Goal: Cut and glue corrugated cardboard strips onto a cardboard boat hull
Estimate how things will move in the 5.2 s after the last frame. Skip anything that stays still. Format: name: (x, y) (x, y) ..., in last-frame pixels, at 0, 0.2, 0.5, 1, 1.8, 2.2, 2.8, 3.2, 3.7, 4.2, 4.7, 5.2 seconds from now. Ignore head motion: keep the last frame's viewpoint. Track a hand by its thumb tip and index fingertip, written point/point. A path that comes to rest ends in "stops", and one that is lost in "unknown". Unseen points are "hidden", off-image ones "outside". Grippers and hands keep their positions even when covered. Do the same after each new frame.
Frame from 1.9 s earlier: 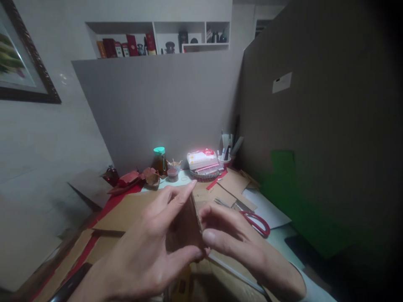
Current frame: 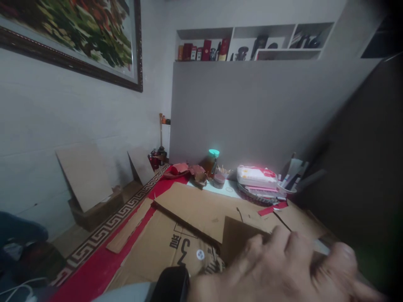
small corrugated cardboard piece: (242, 239) (289, 257) (303, 247) (321, 261) (319, 268) (327, 268) (319, 260) (320, 254) (318, 264) (325, 269) (323, 262) (318, 263)
left hand: outside/(336, 247) outside/(327, 239) (304, 280)/(311, 249) (337, 277)/(323, 298) (313, 299)/(319, 282) (330, 271)/(318, 293) (322, 273)/(312, 286) (313, 268)/(311, 280) (317, 275)/(313, 290) (326, 283)/(322, 301) (328, 278)/(314, 295) (311, 279)/outside
right hand: (269, 271)/(250, 255) (317, 293)/(306, 288) (326, 266)/(341, 298) (324, 283)/outside (326, 277)/outside (332, 274)/outside (321, 272)/(344, 297) (321, 282)/outside (328, 288)/outside (335, 292)/outside (329, 284)/outside (339, 300)/outside

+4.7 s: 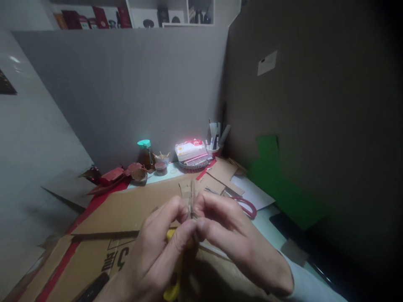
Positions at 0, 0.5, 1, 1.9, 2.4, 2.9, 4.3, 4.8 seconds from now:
left hand: (194, 216)/(188, 237) (190, 224)/(187, 245) (191, 219)/(185, 230) (184, 222)/(192, 239) (190, 217)/(186, 234) (185, 214)/(184, 235) (188, 219)/(183, 245) (185, 214)/(186, 236)
right hand: (194, 221)/(207, 228) (199, 229)/(211, 233) (194, 226)/(208, 227) (192, 215)/(195, 234) (194, 219)/(200, 231) (194, 224)/(199, 238) (192, 215)/(202, 228) (190, 224)/(199, 236)

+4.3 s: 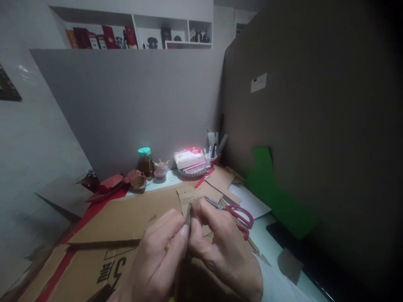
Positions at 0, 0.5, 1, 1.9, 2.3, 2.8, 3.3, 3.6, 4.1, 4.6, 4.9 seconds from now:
small corrugated cardboard piece: (190, 216) (187, 215) (185, 221) (188, 231) (188, 230) (192, 213) (194, 215) (193, 215) (189, 210) stops
left hand: (187, 226)/(181, 252) (184, 221)/(185, 243) (178, 218)/(182, 228) (176, 227)/(180, 211) (169, 222)/(172, 213) (197, 224)/(194, 240) (192, 230)/(183, 252) (192, 225)/(181, 250) (190, 225)/(189, 245) (188, 228)/(190, 245) (187, 230)/(189, 248)
right hand: (191, 222)/(200, 235) (188, 231)/(197, 242) (179, 236)/(194, 237) (192, 232)/(197, 238) (192, 226)/(202, 232) (193, 212)/(199, 222) (194, 209)/(198, 216) (183, 227)/(187, 220) (189, 226)/(186, 240) (185, 218)/(187, 233) (187, 218)/(191, 232)

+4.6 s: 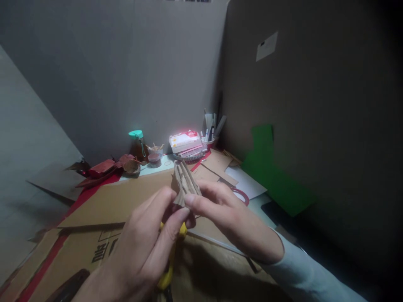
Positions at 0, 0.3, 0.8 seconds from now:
small corrugated cardboard piece: (185, 185) (185, 188) (171, 183)
left hand: (181, 209)/(183, 227) (180, 212)/(182, 230) (169, 199)/(165, 219)
right hand: (177, 198)/(179, 214) (180, 199)/(184, 214) (182, 222)/(186, 233)

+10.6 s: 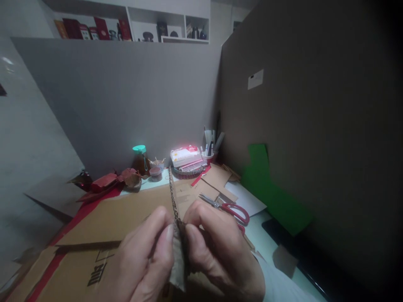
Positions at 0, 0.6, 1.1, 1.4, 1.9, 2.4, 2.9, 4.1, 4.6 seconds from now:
small corrugated cardboard piece: (177, 228) (186, 213) (184, 219) (182, 231) (188, 249) (185, 228) (185, 246) (185, 250) (180, 219)
left hand: (176, 226)/(167, 254) (185, 232)/(188, 244) (176, 230)/(178, 254) (174, 226)/(173, 254) (174, 218)/(174, 239) (183, 227)/(171, 257) (170, 223)/(178, 234) unknown
right hand: (189, 230)/(194, 252) (193, 218)/(199, 241) (191, 221)/(198, 240) (192, 213)/(200, 231) (192, 206)/(206, 227) (175, 229)/(196, 221) (183, 220)/(192, 226) (189, 226)/(198, 232) (193, 223)/(203, 239)

